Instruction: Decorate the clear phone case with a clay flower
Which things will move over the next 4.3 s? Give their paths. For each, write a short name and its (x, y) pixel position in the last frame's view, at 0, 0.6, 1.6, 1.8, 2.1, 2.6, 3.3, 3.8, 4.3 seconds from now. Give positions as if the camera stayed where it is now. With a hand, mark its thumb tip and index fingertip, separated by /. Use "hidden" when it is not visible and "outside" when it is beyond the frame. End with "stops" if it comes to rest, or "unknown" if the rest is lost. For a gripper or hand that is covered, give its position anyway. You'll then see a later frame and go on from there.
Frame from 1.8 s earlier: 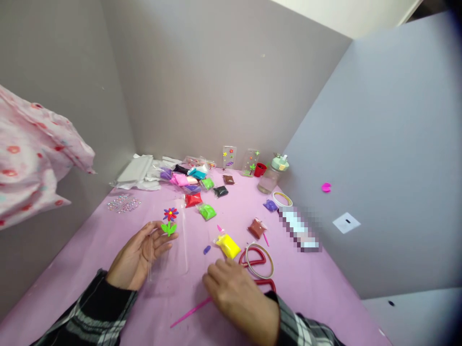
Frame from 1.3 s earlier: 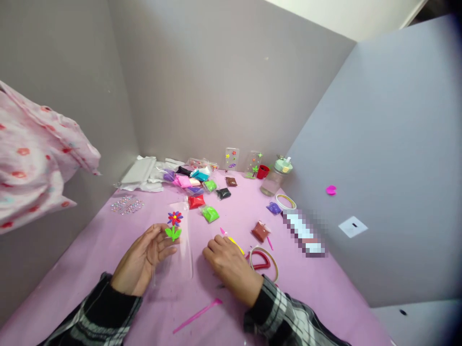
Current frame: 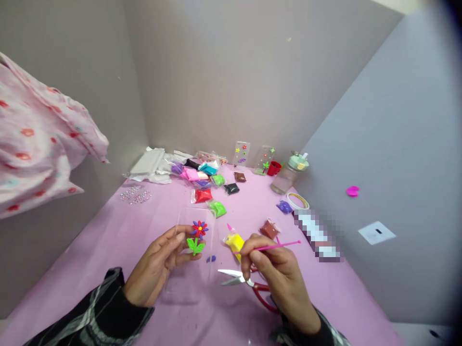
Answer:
clear phone case with clay flower: (191, 256) (200, 268) (190, 255) (188, 253) (188, 252) (192, 254) (191, 257) (198, 262) (198, 268)
thin pink sculpting stick: (269, 247) (242, 251) (231, 254) (223, 260) (228, 272) stops
pink plastic clay knife: (230, 228) (230, 228) (230, 228) (230, 228) (230, 228) (237, 234) (239, 234) (237, 238) (237, 243)
left hand: (187, 233)/(193, 231) (199, 243)/(207, 240) (185, 232)/(188, 228) (182, 232)/(185, 226) (185, 230)/(186, 226) (190, 232)/(191, 228) (195, 237)/(196, 233) (193, 234)/(199, 236) (195, 237)/(202, 237)
right hand: (250, 248)/(240, 255) (228, 254)/(219, 261) (231, 260)/(230, 267) (222, 259)/(227, 263) (249, 233)/(246, 239) (244, 237)/(242, 240) (249, 234)/(242, 237) (249, 229)/(241, 233) (239, 241)/(233, 246)

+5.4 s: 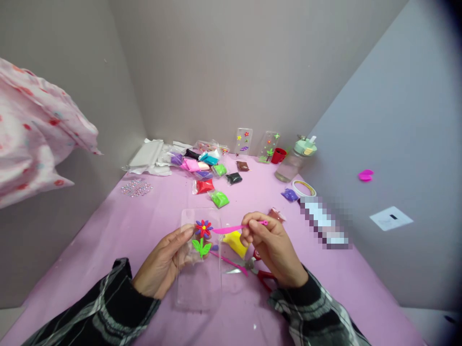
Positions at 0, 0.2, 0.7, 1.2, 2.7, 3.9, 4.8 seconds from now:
pink plastic clay knife: (238, 228) (237, 229) (231, 234) (237, 228) (233, 236) (241, 231) (232, 237)
left hand: (199, 230)/(203, 228) (198, 229)/(203, 229) (199, 229)/(206, 229) (200, 230)/(205, 230) (204, 234)/(209, 230) (203, 236)/(208, 232) (206, 238)/(213, 233)
right hand: (249, 221)/(244, 227) (250, 216)/(240, 226) (239, 226)/(233, 235) (247, 220)/(244, 227) (238, 232)/(239, 240) (248, 227)/(244, 230) (222, 241)/(219, 237)

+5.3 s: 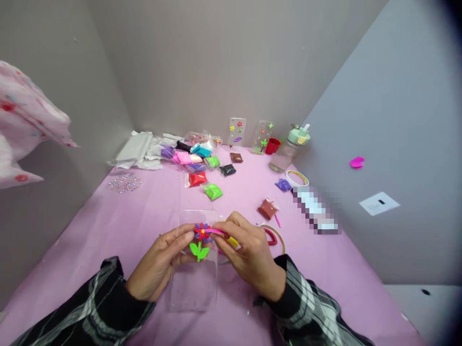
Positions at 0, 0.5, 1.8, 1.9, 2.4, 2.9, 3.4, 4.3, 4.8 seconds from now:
clear phone case with clay flower: (195, 259) (194, 261) (196, 260) (196, 260) (196, 260) (196, 261) (194, 263) (192, 272) (190, 270)
pink plastic clay knife: (219, 233) (220, 233) (226, 223) (223, 222) (218, 227) (225, 220) (219, 226) (226, 234) (238, 224)
left hand: (200, 231)/(207, 228) (200, 231)/(208, 228) (201, 232)/(209, 230) (200, 231)/(208, 229) (198, 232)/(206, 228) (200, 232)/(207, 230) (200, 234)/(206, 232) (204, 238)/(210, 239) (201, 238)/(206, 238)
right hand: (215, 234)/(209, 230) (215, 234)/(210, 231) (217, 226)/(224, 229) (217, 224)/(221, 225) (208, 231)/(216, 235) (226, 215)/(225, 223) (220, 224)/(231, 234) (216, 235)/(212, 238) (223, 227)/(228, 221)

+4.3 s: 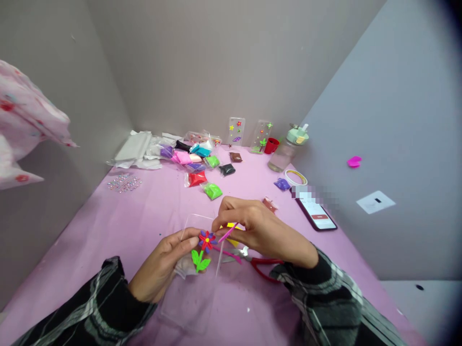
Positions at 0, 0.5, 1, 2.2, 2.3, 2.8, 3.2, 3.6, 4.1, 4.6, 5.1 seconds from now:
clear phone case with clay flower: (193, 271) (192, 269) (189, 264) (191, 248) stops
pink plastic clay knife: (227, 234) (239, 224) (237, 212) (233, 211) (233, 211) (233, 211) (234, 211) (232, 211) stops
left hand: (205, 237)/(211, 239) (203, 237)/(207, 237) (195, 232)/(204, 230) (188, 229)/(193, 229) (188, 229)/(193, 229) (189, 229)/(190, 226) (189, 229)/(192, 227) (188, 226)/(192, 228) (189, 228)/(193, 230) (189, 228)/(193, 223) (190, 228)/(195, 229)
right hand: (217, 234)/(213, 237) (224, 226)/(229, 220) (217, 216)/(221, 230) (215, 212)/(215, 225) (216, 212)/(217, 225) (216, 211)/(217, 225) (216, 211)/(219, 225) (215, 211)/(215, 225) stops

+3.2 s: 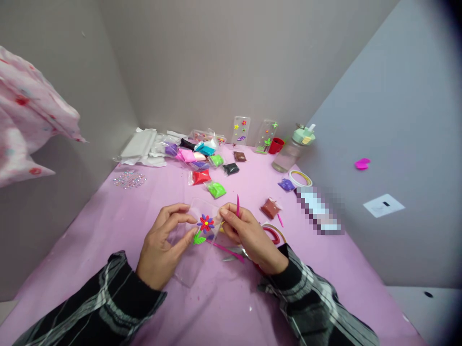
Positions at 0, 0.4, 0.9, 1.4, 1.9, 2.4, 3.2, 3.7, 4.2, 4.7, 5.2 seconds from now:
pink plastic clay knife: (238, 210) (236, 209) (235, 209) (235, 210) (234, 210) (234, 210) (233, 210) (234, 209) (233, 208) (234, 208) (230, 205)
left hand: (194, 226)/(197, 225) (192, 223)/(196, 225) (193, 225)/(197, 227) (193, 225)/(197, 220) (194, 226)/(199, 227) (195, 225)/(195, 231) (195, 225)/(194, 228) (196, 226)/(200, 226) (194, 223)/(196, 226) (195, 226)/(197, 229) (190, 220)/(185, 221)
right hand: (221, 209)/(223, 223) (219, 209)/(219, 223) (219, 209)/(216, 222) (219, 209)/(217, 222) (218, 210)/(217, 223) (219, 210)/(218, 223) (219, 210)/(218, 223) (219, 210)/(220, 222) (219, 210)/(219, 223) (220, 209)/(220, 222) (214, 205)/(214, 215)

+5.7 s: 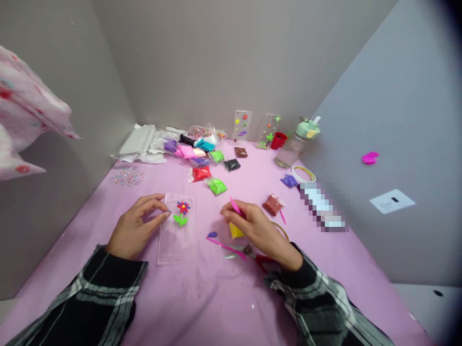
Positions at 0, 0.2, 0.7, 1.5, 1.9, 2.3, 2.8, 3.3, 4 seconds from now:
pink plastic clay knife: (238, 209) (217, 232) (221, 224) (217, 226) (213, 226) (227, 211) (223, 217) stops
small purple clay lump: (212, 235) (212, 235) (206, 227) (200, 233) (197, 237) (184, 220) (184, 222) (161, 207) (158, 205)
left hand: (170, 212)/(166, 212) (165, 208)/(161, 209) (189, 228)/(191, 228) (195, 235)/(203, 230) (193, 236)/(199, 239) (183, 219)/(184, 218) (185, 222)/(187, 214) (164, 206)/(164, 203) (162, 205)/(157, 202)
right hand: (226, 210)/(226, 222) (220, 233)/(217, 238) (207, 233)/(207, 233) (205, 237)/(202, 245) (199, 237)/(204, 246) (209, 218)/(203, 216) (204, 224)/(199, 226) stops

